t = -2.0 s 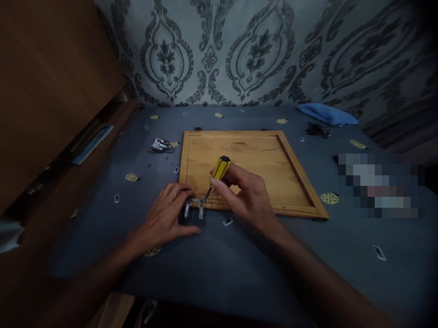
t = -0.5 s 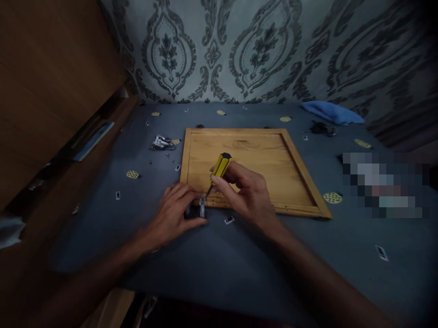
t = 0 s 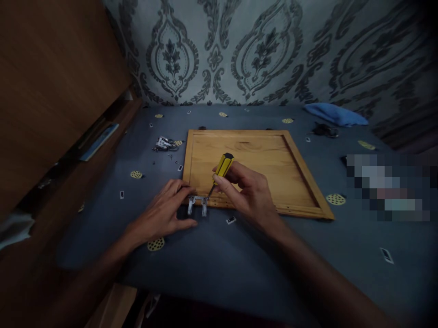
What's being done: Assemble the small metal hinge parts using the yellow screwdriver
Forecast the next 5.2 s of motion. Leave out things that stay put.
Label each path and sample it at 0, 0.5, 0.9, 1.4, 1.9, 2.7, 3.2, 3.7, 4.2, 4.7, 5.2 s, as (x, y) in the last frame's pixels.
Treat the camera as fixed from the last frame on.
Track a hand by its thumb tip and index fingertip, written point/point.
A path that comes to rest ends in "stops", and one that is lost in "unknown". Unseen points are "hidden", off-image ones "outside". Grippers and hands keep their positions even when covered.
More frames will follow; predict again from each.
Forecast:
left hand: (197, 220)/(198, 194) (197, 218)/(197, 197) (199, 220)/(196, 197) (195, 221)/(196, 192) (194, 217)/(194, 196) (196, 217)/(192, 198) (197, 217)/(196, 196) (197, 219)/(197, 196) (201, 219)/(200, 195) (210, 221)/(202, 197) (209, 219)/(204, 198)

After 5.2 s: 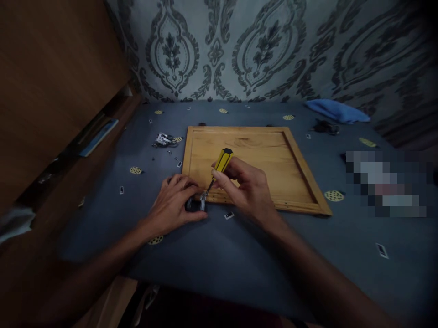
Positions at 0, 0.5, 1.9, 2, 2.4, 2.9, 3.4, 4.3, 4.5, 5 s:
yellow and black screwdriver: (220, 166) (222, 166) (217, 172) (216, 172) (214, 173) (215, 170) (222, 173) (218, 181) (217, 178) (218, 173)
right hand: (212, 170)/(220, 181) (213, 171)/(217, 178) (202, 179)/(211, 177) (203, 181)/(206, 176) (202, 177)/(214, 188) (202, 171)/(218, 183) (207, 173)/(222, 187) (208, 181)/(213, 189) (205, 180)/(211, 186) (202, 178)/(205, 182)

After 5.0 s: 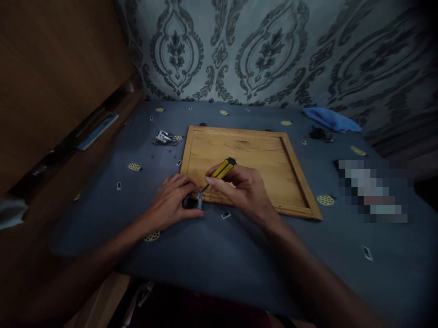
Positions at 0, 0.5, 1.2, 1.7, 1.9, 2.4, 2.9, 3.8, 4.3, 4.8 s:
right hand: (203, 176)/(205, 181) (195, 173)/(205, 184) (209, 174)/(215, 182) (205, 177)/(212, 186) (204, 179)/(211, 188) (206, 177)/(211, 183) (204, 176)/(210, 185) (214, 173)/(218, 181) (211, 175)/(215, 183) (215, 176)/(217, 183)

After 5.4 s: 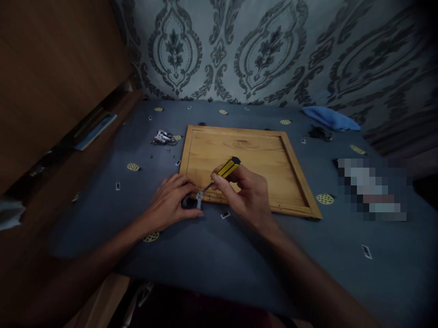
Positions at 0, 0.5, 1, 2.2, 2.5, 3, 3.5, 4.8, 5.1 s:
yellow and black screwdriver: (223, 171) (221, 171) (222, 171) (222, 171) (222, 170) (229, 169) (210, 174) (207, 175) (204, 176)
left hand: (203, 212)/(199, 194) (202, 215)/(202, 191) (188, 211)/(189, 189) stops
right hand: (213, 175)/(217, 183) (210, 176)/(215, 185) (211, 175)/(214, 183) (212, 175)/(216, 183) (212, 175)/(215, 183) (215, 171)/(216, 174) (200, 177)/(201, 179) (198, 180)/(198, 183) (195, 180)/(199, 188)

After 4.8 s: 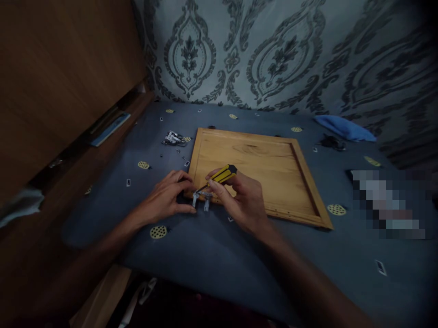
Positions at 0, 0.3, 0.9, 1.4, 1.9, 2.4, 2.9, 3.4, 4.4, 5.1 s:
yellow and black screwdriver: (219, 177) (216, 178) (206, 170) (207, 170) (206, 168) (204, 168) (206, 170) (204, 168) (208, 170) (214, 171)
right hand: (210, 180)/(209, 184) (207, 181)/(210, 188) (197, 174)/(206, 183) (196, 172)/(203, 179) (196, 173)/(203, 180) (194, 174)/(202, 181) (195, 175)/(201, 181) (194, 173)/(207, 182) (198, 173)/(211, 185) (202, 175)/(210, 183)

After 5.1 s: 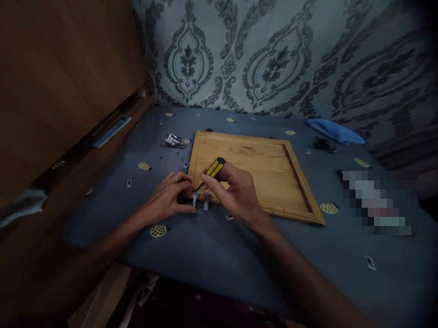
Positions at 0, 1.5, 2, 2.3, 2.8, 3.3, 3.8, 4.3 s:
yellow and black screwdriver: (211, 171) (205, 170) (207, 170) (221, 166) (238, 172) stops
left hand: (197, 209)/(195, 193) (197, 209)/(197, 191) (197, 209)/(196, 192) (197, 209)/(196, 192) (196, 212)/(196, 186) (195, 209)/(195, 191) (197, 212)/(195, 190) (209, 215)/(207, 193)
right hand: (201, 175)/(208, 182) (193, 176)/(197, 179) (196, 175)/(199, 178) (209, 170)/(214, 176) (226, 175)/(226, 178) (229, 175)/(229, 179) (230, 175)/(231, 179) (229, 177)/(232, 183)

